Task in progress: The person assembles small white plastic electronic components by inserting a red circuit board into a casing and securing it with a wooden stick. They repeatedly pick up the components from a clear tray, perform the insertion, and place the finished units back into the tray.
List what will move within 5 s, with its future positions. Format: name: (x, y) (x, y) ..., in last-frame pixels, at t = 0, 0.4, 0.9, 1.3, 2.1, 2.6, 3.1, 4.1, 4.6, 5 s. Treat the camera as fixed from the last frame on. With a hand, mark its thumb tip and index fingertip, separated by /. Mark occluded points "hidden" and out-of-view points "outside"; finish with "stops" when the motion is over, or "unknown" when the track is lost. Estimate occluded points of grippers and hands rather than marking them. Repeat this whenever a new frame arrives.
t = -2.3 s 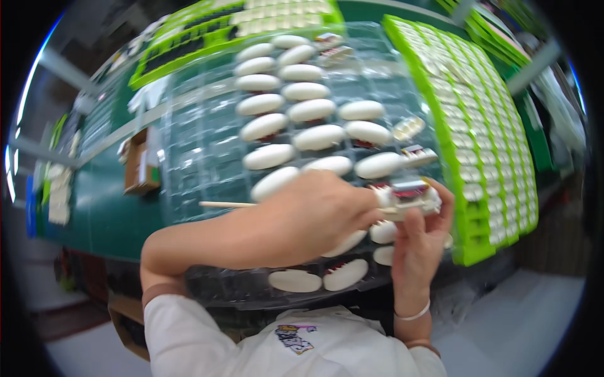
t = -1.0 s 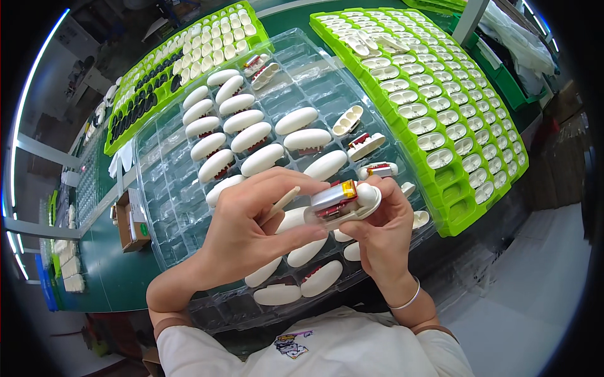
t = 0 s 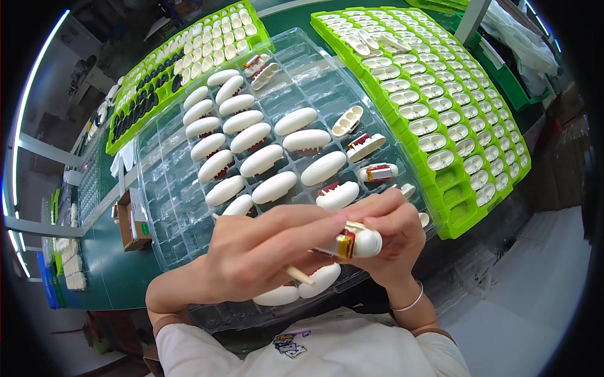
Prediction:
wooden stick: (269, 256) (236, 70) (256, 54) (242, 88) (237, 204) (212, 231) (279, 253) (247, 214) (243, 261) (244, 256)
white oval case with circuit board: (349, 240) (333, 152) (270, 105) (281, 101) stops
white insert with red circuit board: (265, 75) (265, 75) (269, 72) (302, 73) (298, 182) (280, 235) (325, 245) (311, 203) (314, 226) (316, 224)
white oval lid: (441, 159) (441, 159) hidden hidden (441, 161) (402, 165) (351, 196) (357, 206) (367, 220) (355, 225)
left hand: (326, 260)/(337, 223) (255, 87)/(252, 74) (264, 73)/(260, 66) (298, 67)/(293, 65) (285, 194)/(285, 146) (275, 246)/(285, 170) (315, 266)/(333, 218) (310, 229)/(307, 186) (286, 228)/(304, 228) (294, 242)/(313, 249)
right hand: (339, 256)/(370, 222) (342, 168)/(332, 137) (284, 105)/(272, 100) (316, 91)/(321, 68) (452, 167)/(455, 158) (420, 183)/(426, 174) (363, 208)/(360, 177) (357, 229)/(358, 157) (375, 231)/(356, 168) (353, 242)/(343, 178)

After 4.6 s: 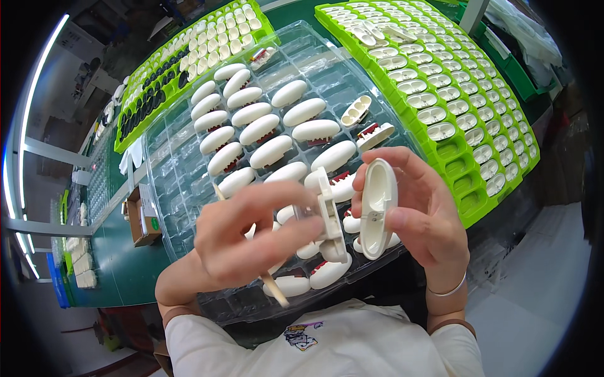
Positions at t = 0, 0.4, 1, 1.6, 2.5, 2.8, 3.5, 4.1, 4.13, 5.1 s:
wooden stick: (253, 253) (254, 248) (264, 221) (261, 216) (285, 219) (290, 201) (121, 244) hidden hidden (293, 216)
white insert with red circuit board: (326, 215) (327, 213) (338, 205) (334, 202) (338, 206) (347, 211) (362, 187) (347, 182) (345, 182) (338, 178)
white oval lid: (378, 208) (366, 214) (362, 206) (358, 203) (353, 208) (361, 216) (371, 190) (355, 186) (353, 187) (350, 184)
left hand: (297, 218)/(315, 216) (305, 233)/(324, 239) (312, 236)/(332, 173) (316, 232)/(327, 179) (325, 243)/(334, 177) (332, 241)/(345, 176) (139, 229)/(136, 227) (124, 200)/(121, 200) (133, 193)/(130, 192) (327, 210)/(307, 197)
right hand: (387, 219)/(367, 156) (365, 230)/(353, 166) (361, 224)/(356, 158) (357, 222)/(360, 157) (355, 220)/(335, 168) (374, 208)/(342, 175) (378, 168)/(361, 148) (366, 160)/(350, 146) (365, 160)/(349, 147) (359, 168)/(353, 154)

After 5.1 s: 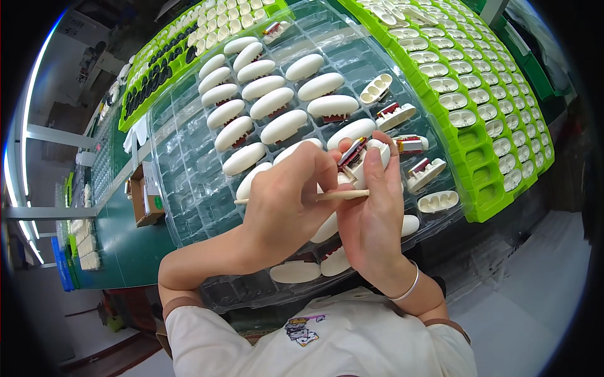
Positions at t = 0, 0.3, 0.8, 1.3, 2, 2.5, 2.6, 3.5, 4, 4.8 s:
wooden stick: (307, 197) (307, 194) (296, 210) (312, 214) (314, 205) (276, 159) (272, 158) (242, 134) (184, 118) hidden
white insert with red circuit board: (358, 157) (360, 163) (383, 161) (395, 165) (384, 163) (335, 155) (332, 157) (350, 140) (291, 54) (295, 52)
white oval lid: (370, 165) (371, 171) (391, 171) (403, 177) (392, 175) (343, 172) (339, 174) (364, 143) (289, 50) (293, 46)
left hand: (344, 191)/(323, 177) (357, 210)/(327, 176) (330, 200)/(337, 187) (342, 210)/(348, 196) (341, 205)/(334, 198) (322, 171)/(319, 148) (315, 172)/(312, 144) (280, 151)/(268, 117) (213, 82)/(218, 78) (278, 31)/(264, 26)
right hand: (382, 148)/(374, 132) (385, 152)/(374, 134) (412, 152)/(401, 127) (425, 167)/(425, 139) (405, 163)/(410, 139) (349, 176)/(363, 122) (340, 187)/(354, 136) (360, 160)/(363, 115) (301, 52)/(284, 44) (384, 18)/(395, 10)

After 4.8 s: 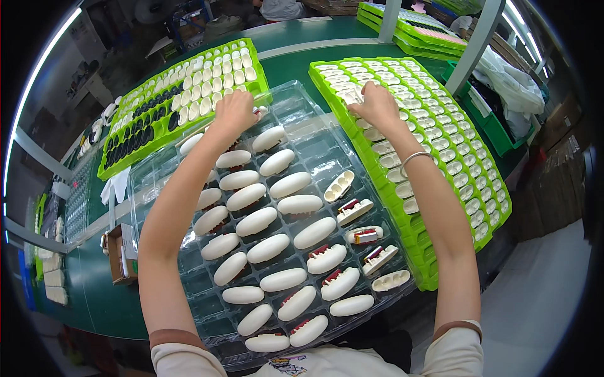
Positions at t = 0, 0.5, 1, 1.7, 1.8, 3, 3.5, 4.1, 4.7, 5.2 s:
wooden stick: hidden hidden (261, 314) (242, 299) (240, 295) (248, 309) (244, 301) (251, 301) (256, 300) hidden
white insert with red circuit board: (257, 112) (291, 182) (312, 311) (286, 278) (286, 275) (299, 288) (295, 284) (297, 287) (299, 288) (323, 267)
white oval lid: (357, 100) (330, 129) (329, 296) (334, 288) (326, 293) (319, 297) (319, 294) (316, 297) (313, 298) (316, 287)
left hand: (256, 112)/(244, 105) (278, 197)/(267, 176) (295, 316)/(294, 309) (280, 300)/(266, 277) (279, 296)/(269, 268) (283, 314)/(300, 262) (283, 316)/(286, 265) (286, 313)/(288, 265) (290, 318)/(295, 268) (245, 268)/(235, 230)
right hand: (353, 104)/(365, 95) (336, 142)/(349, 137) (344, 274)/(324, 263) (337, 291)/(336, 236) (334, 297)/(334, 241) (313, 305)/(317, 255) (308, 302)/(317, 254) (314, 305)/(310, 251) (312, 300)/(303, 254) (341, 256)/(317, 239)

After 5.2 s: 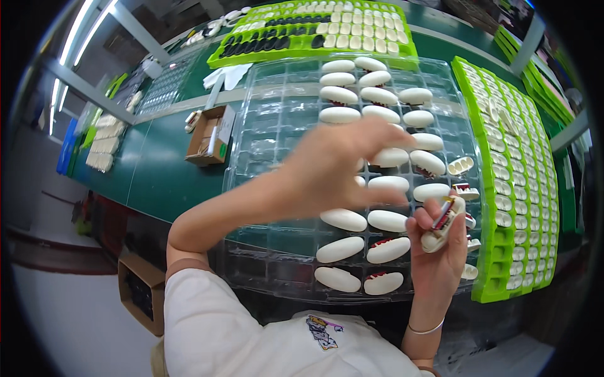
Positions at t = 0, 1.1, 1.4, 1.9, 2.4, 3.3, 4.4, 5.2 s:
wooden stick: hidden (326, 227) (367, 232) (366, 233) (389, 233) (377, 245) (383, 244) (375, 234)
white insert with red circuit board: (443, 221) (426, 220) (433, 226) (431, 225) (446, 223) (487, 233) (474, 233) (453, 221)
white oval lid: (448, 228) (433, 227) (439, 234) (438, 233) (452, 232) (490, 243) (478, 242) (457, 230)
small metal pin: hidden (402, 244) (423, 244) (422, 240) (424, 243) hidden hidden hidden
left hand: (384, 186)/(395, 146) (360, 254)/(385, 257) (395, 250)/(423, 249) (396, 248)/(419, 246) (411, 261)/(415, 217) (390, 249)/(411, 239) (397, 248)/(409, 241) (407, 225)/(409, 217)
right hand: (467, 214)/(451, 192) (438, 206)/(423, 191) (443, 213)/(428, 198) (443, 211)/(426, 196) (459, 216)/(443, 194) (490, 243)/(491, 214) (472, 242)/(484, 222) (462, 226)/(460, 203)

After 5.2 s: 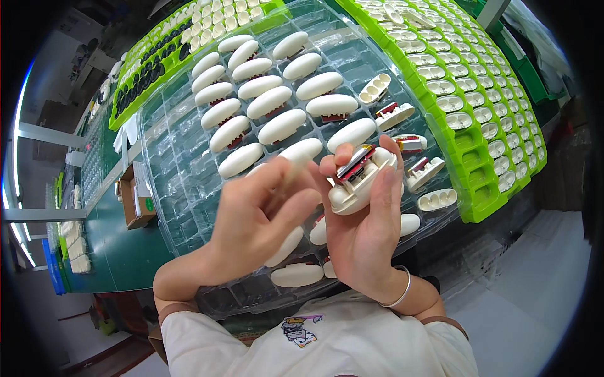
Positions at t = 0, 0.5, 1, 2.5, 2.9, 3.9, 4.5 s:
wooden stick: (287, 225) (276, 221) (277, 223) (263, 179) (271, 162) (247, 164) (327, 172)
white insert with red circuit board: (359, 175) (362, 170) (362, 176) (332, 161) (301, 29) (281, 41) (281, 41)
white oval lid: (367, 188) (370, 183) (369, 190) (341, 179) (301, 22) (278, 34) (278, 34)
white oval lid: (394, 14) (394, 14) (394, 14) (394, 14) (394, 14) (389, 4) (466, 150)
left hand: (316, 199)/(319, 187) (312, 206)/(307, 201) (322, 213)/(320, 205) (292, 170)/(295, 138) (295, 162)/(303, 151) (273, 164)/(278, 152) (377, 180)/(376, 173)
right hand: (392, 167)/(379, 137) (398, 166)/(379, 133) (386, 181)/(381, 146) (347, 185)/(350, 145) (312, 30)/(301, 13) (391, 10)/(395, 4) (477, 142)/(454, 122)

